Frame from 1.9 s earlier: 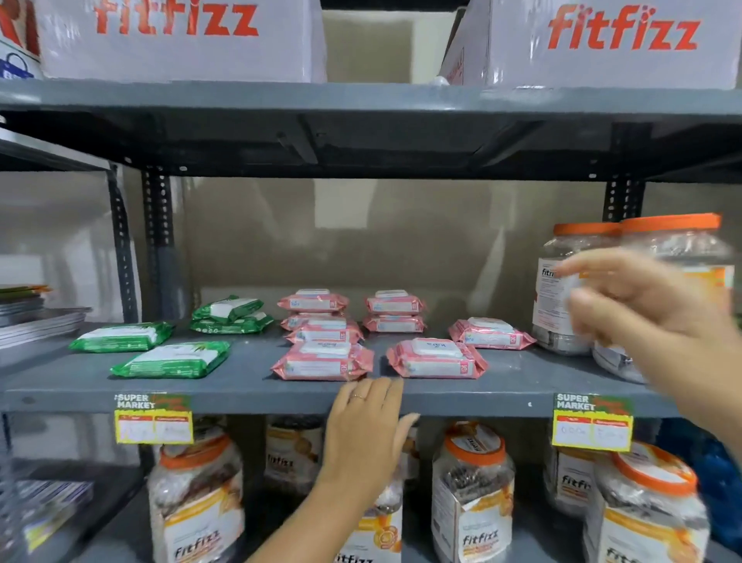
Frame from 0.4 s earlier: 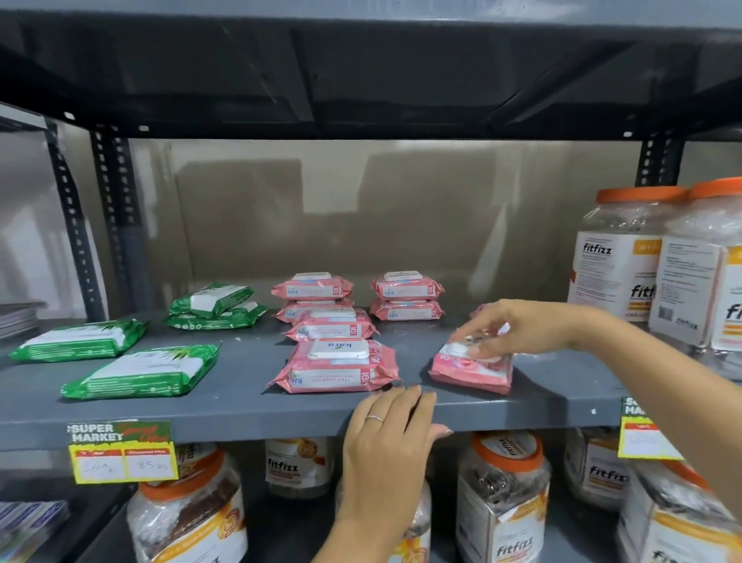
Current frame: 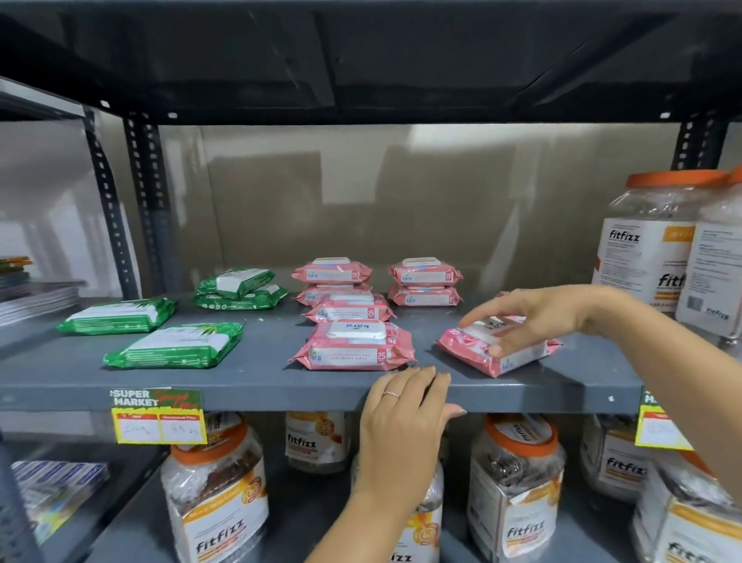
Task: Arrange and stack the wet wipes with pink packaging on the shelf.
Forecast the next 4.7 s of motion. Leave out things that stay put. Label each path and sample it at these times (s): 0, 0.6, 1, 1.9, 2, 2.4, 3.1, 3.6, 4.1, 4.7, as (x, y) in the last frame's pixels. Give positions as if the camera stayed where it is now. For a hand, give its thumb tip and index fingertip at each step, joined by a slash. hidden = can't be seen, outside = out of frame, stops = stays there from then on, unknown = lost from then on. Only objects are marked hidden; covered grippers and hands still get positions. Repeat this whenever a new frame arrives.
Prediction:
pink wet wipes pack: (529, 299) (529, 299) (529, 299) (511, 285) (501, 284) (493, 314) stops
left hand: (457, 416)/(442, 384) (455, 416)/(442, 383) (455, 417)/(441, 384) (460, 407)/(444, 380) (458, 408)/(444, 379) (453, 410)/(438, 380) (455, 408)/(440, 377) (454, 410)/(440, 377) (453, 409)/(438, 376) (401, 397)/(393, 395)
right hand: (485, 356)/(457, 329) (479, 356)/(462, 319) (480, 357)/(463, 311) (503, 301)/(478, 252) (492, 302)/(465, 252) (489, 324)/(457, 283) (491, 301)/(468, 300) (515, 331)/(476, 300) (501, 331)/(469, 293) (467, 300)/(447, 249)

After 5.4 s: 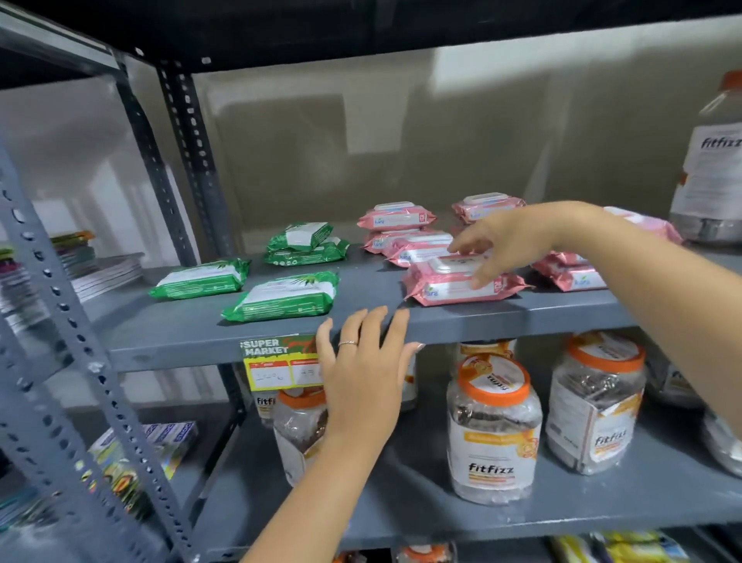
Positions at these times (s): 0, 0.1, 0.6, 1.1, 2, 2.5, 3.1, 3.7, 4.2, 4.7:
pink wet wipes pack: (464, 281) (462, 282) (454, 280) (442, 284) (441, 279) (443, 279) (447, 286) stops
pink wet wipes pack: (420, 248) (420, 248) (420, 248) (420, 248) (420, 248) (420, 248) (427, 247) (436, 247) stops
right hand: (468, 284)/(445, 249) (466, 285)/(442, 255) (458, 256)/(437, 238) (432, 275)/(440, 268) (425, 283)/(424, 255) (429, 282)/(425, 254) (434, 259)/(420, 230) (438, 251)/(421, 218) (456, 258)/(415, 223) (465, 218)/(429, 219)

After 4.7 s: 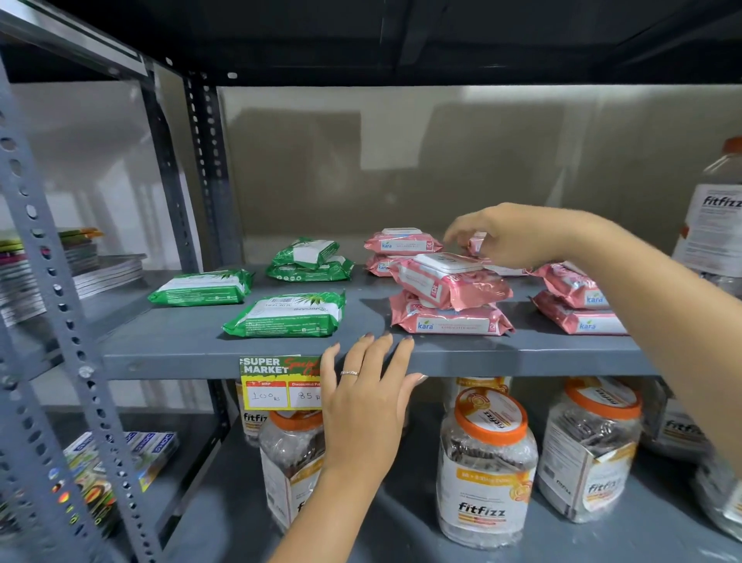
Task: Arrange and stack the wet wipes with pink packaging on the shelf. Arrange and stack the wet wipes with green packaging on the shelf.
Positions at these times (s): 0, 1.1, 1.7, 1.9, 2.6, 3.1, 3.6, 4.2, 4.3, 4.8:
pink wet wipes pack: (450, 280) (446, 277) (454, 278) (456, 279) (464, 271) stops
green wet wipes pack: (306, 252) (306, 252) (306, 252) (306, 252) (306, 252) (306, 252) (299, 253) (305, 251) (303, 251) (280, 250)
left hand: (413, 371)/(400, 344) (414, 370)/(399, 344) (413, 373)/(398, 344) (403, 375)/(381, 348) (227, 373)/(202, 332) (229, 372)/(209, 346) stops
right hand: (477, 253)/(441, 250) (439, 291)/(422, 252) (442, 293)/(434, 252) (445, 293)/(433, 248) (332, 248)/(345, 216) (330, 236)/(323, 217) (296, 263)/(300, 245) (303, 262)/(300, 243) (298, 260)/(301, 241) (286, 252)/(282, 221)

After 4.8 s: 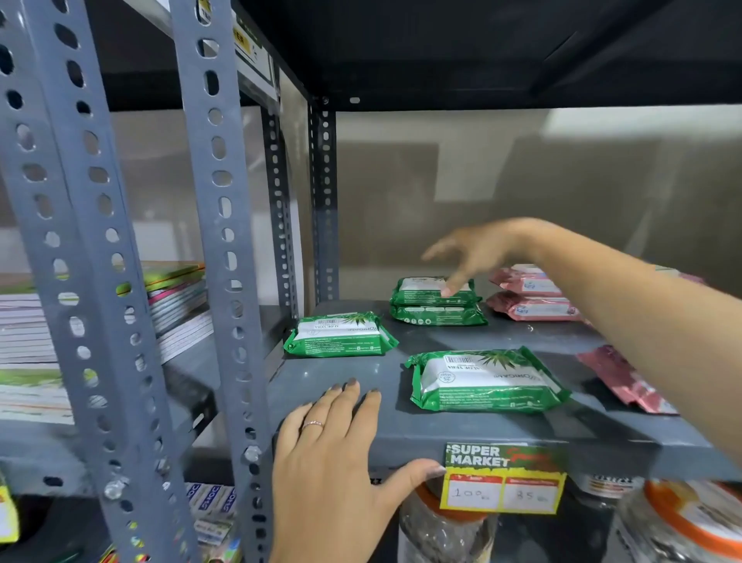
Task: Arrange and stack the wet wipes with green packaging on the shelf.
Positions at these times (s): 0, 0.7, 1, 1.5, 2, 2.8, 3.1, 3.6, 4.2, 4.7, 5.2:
green wet wipes pack: (340, 334) (340, 334) (340, 334) (340, 334) (340, 334) (340, 334) (339, 336) (410, 311) (487, 356) (492, 349) (477, 355)
left hand: (437, 463)/(376, 416) (439, 461)/(373, 410) (439, 459)/(372, 410) (442, 460)/(373, 405) (440, 459)/(372, 408) (440, 459)/(372, 408) (440, 459)/(375, 402) (438, 456)/(374, 401) (441, 459)/(372, 401) (439, 458)/(371, 394) (440, 459)/(372, 395)
right hand: (442, 297)/(419, 258) (495, 405)/(452, 362) (461, 359)/(487, 368) (509, 392)/(471, 367) (500, 406)/(446, 358) (430, 346)/(408, 277) (346, 352)/(337, 299) (405, 328)/(376, 288) (505, 376)/(454, 328) (490, 316)/(477, 321) (523, 358)/(481, 336)

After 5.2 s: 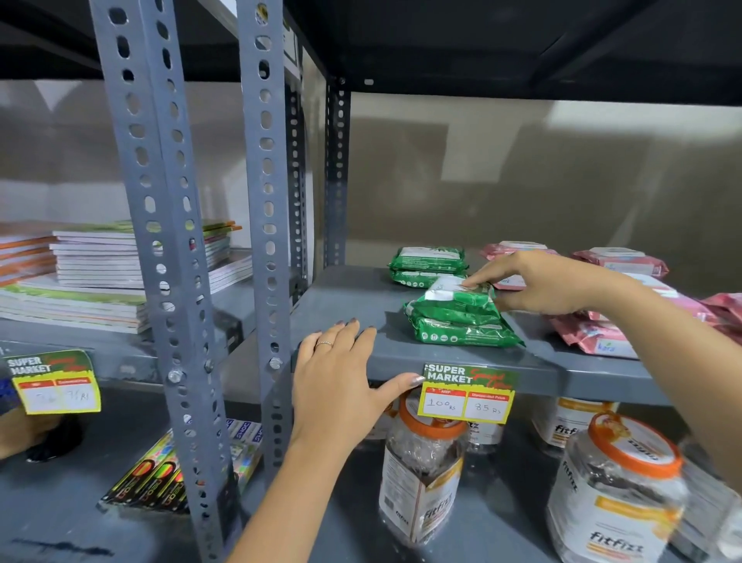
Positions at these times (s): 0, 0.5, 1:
right hand: (491, 305)/(460, 287) (458, 303)/(453, 283) (451, 299)/(451, 279)

